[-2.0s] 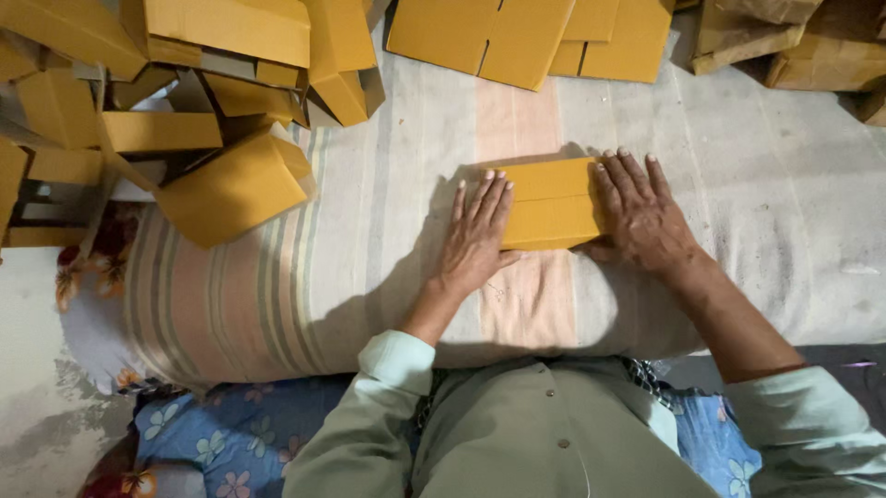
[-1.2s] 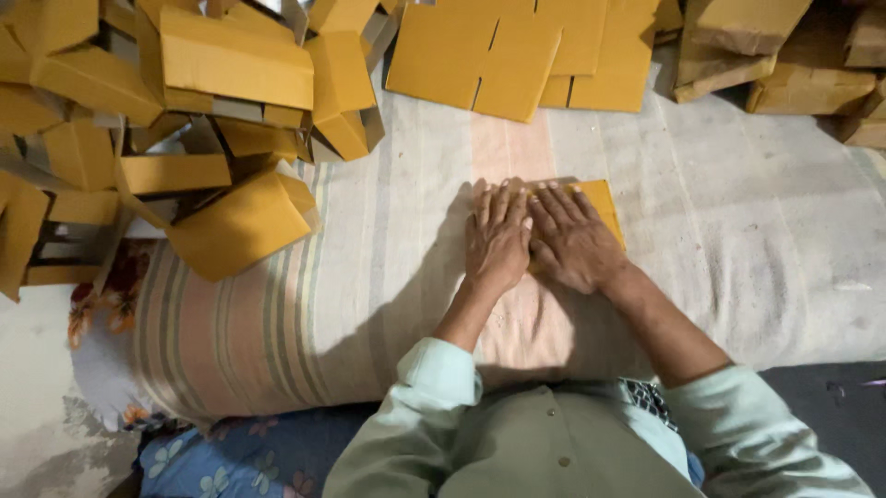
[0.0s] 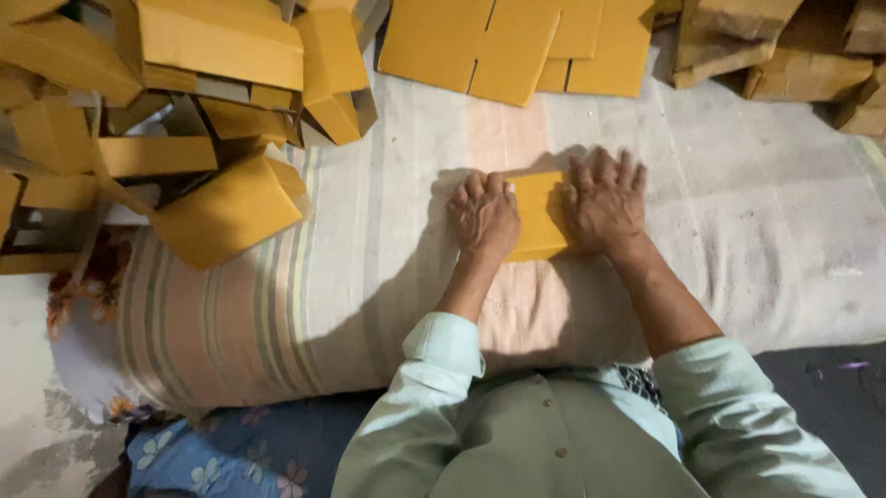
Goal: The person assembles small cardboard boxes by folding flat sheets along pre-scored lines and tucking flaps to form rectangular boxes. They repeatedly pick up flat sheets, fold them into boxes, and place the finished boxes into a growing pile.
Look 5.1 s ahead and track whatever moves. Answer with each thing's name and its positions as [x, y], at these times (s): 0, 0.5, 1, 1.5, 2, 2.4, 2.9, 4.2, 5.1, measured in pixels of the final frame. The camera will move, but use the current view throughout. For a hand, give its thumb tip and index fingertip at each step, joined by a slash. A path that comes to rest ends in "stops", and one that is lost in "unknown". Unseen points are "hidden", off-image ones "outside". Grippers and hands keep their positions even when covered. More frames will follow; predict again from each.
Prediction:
left hand: [514, 192]/[501, 182] [504, 178]/[492, 181] [496, 178]/[484, 182] [508, 181]/[492, 178] [502, 201]/[480, 171] [493, 210]/[475, 178] [511, 225]/[496, 190] [509, 220]/[500, 204] [514, 197]/[473, 175]
right hand: [562, 190]/[574, 158] [572, 172]/[589, 170] [572, 168]/[591, 163] [571, 171]/[592, 159] [575, 189]/[599, 153] [596, 202]/[612, 163] [585, 219]/[601, 174] [593, 204]/[598, 191] [557, 191]/[611, 182]

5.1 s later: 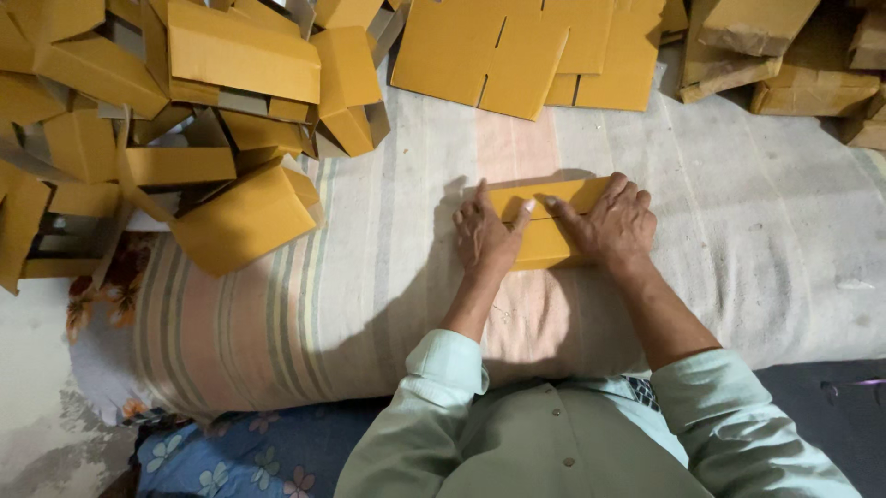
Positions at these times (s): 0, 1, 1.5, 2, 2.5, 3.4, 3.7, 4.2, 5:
left hand: [522, 208]/[482, 186] [527, 203]/[493, 196] [516, 196]/[491, 192] [526, 196]/[492, 196] [517, 186]/[494, 189] [511, 191]/[498, 191] [534, 196]/[507, 192] [538, 229]/[476, 200] [514, 285]/[492, 226]
right hand: [564, 202]/[619, 194] [553, 202]/[614, 176] [573, 193]/[605, 178] [543, 195]/[576, 178] [568, 187]/[591, 180] [566, 180]/[587, 181] [555, 188]/[582, 182] [569, 203]/[625, 192] [615, 264]/[608, 214]

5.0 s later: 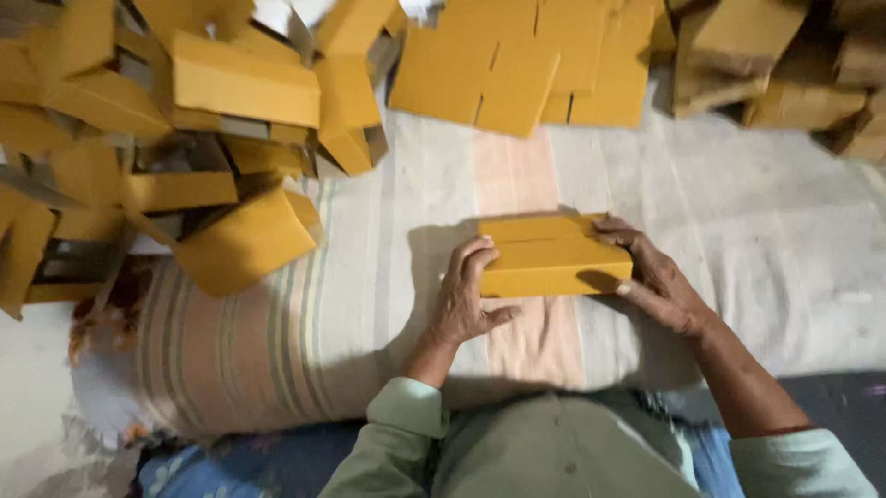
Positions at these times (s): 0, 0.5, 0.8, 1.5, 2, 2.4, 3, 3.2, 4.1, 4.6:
small yellow cardboard box: [551, 255] [549, 246] [550, 218] [555, 218] [551, 220] [546, 226] [550, 223] [552, 221] [553, 218] [557, 214]
left hand: [513, 301]/[490, 243] [492, 252]/[472, 215] [508, 225]/[489, 192] [483, 227]/[481, 209] [547, 199]/[546, 181] [522, 180]/[511, 190] [521, 182]/[511, 190] [533, 180]/[526, 185] [546, 217]/[527, 184] [560, 259]/[537, 216]
right hand: [613, 279]/[605, 229] [608, 250]/[598, 221] [594, 219]/[596, 182] [499, 217]/[507, 179] [563, 188]/[572, 175] [551, 189]/[561, 185] [577, 173]/[590, 183] [544, 184]/[554, 189] [554, 216]/[574, 178] [556, 260]/[560, 213]

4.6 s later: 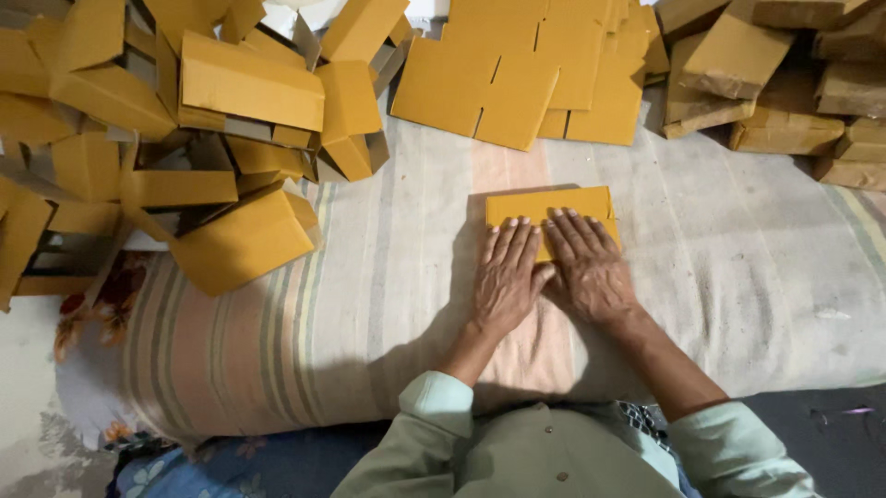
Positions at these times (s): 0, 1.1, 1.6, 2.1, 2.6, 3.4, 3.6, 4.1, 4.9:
left hand: [554, 270]/[532, 227] [540, 203]/[518, 178] [532, 208]/[509, 187] [531, 208]/[509, 188] [521, 210]/[509, 187] [525, 205]/[505, 188] [535, 206]/[508, 184] [540, 206]/[506, 184] [532, 202]/[509, 189]
right hand: [549, 270]/[554, 224] [552, 210]/[570, 177] [559, 206]/[590, 180] [557, 208]/[586, 190] [571, 202]/[587, 187] [574, 199]/[593, 192] [562, 203]/[594, 188] [563, 201]/[593, 185] [576, 194]/[595, 189]

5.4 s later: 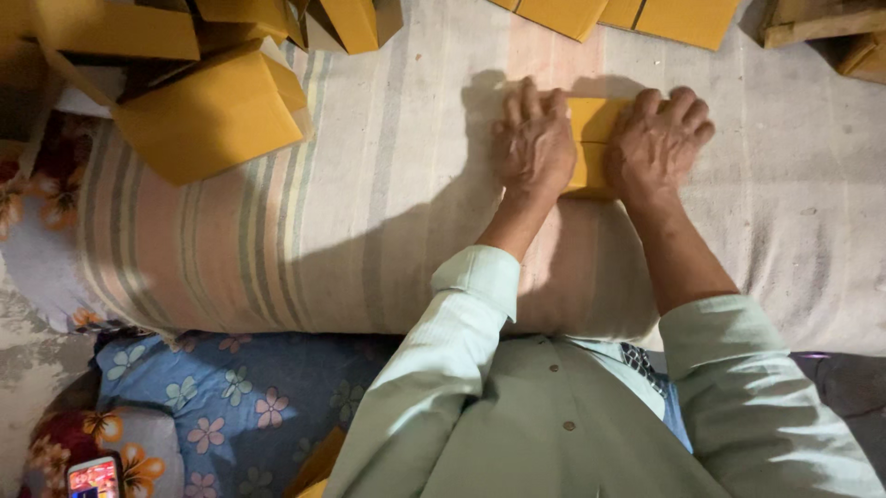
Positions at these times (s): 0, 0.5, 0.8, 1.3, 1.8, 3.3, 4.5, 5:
left hand: [567, 117]/[557, 89] [574, 94]/[561, 90] [568, 98]/[564, 90] [569, 100]/[577, 71] [602, 111]/[591, 80] [583, 113]/[564, 77] [569, 115]/[551, 83] [573, 116]/[551, 83]
right hand: [631, 110]/[646, 102] [602, 98]/[615, 108] [636, 96]/[645, 109] [585, 95]/[580, 92] [617, 127]/[648, 97] [636, 112]/[655, 89] [615, 117]/[650, 91] [614, 115]/[651, 89]

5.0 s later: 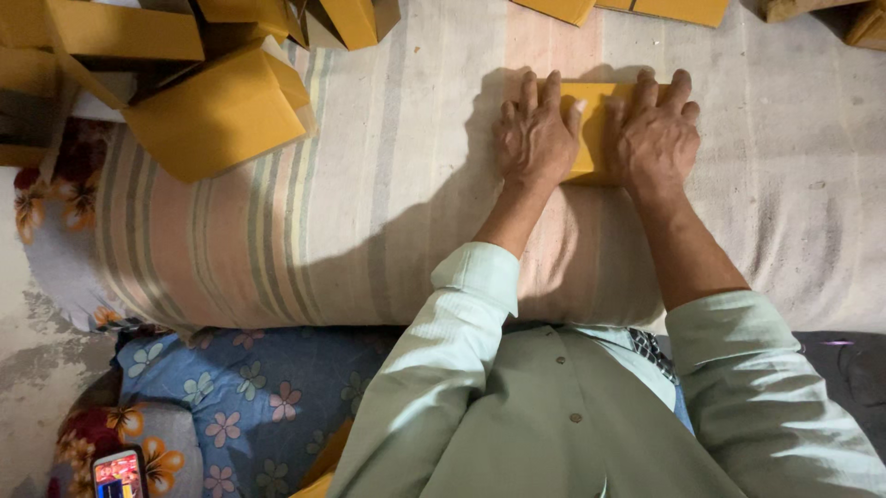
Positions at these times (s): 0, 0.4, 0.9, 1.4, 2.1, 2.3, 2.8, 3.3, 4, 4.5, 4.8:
left hand: [574, 103]/[551, 70] [571, 106]/[552, 73] [575, 104]/[549, 74] [566, 107]/[550, 74] [592, 106]/[549, 74] [598, 103]/[549, 82] [576, 101]/[555, 79] [577, 101]/[555, 74] [579, 101]/[551, 71] [549, 103]/[527, 72] [529, 105]/[515, 83]
right hand: [616, 99]/[653, 72] [622, 94]/[653, 66] [609, 106]/[653, 77] [618, 100]/[654, 77] [629, 104]/[654, 80] [652, 104]/[663, 80] [649, 104]/[667, 74] [612, 107]/[664, 78] [629, 100]/[658, 74] [659, 103]/[682, 73] [646, 104]/[687, 78]

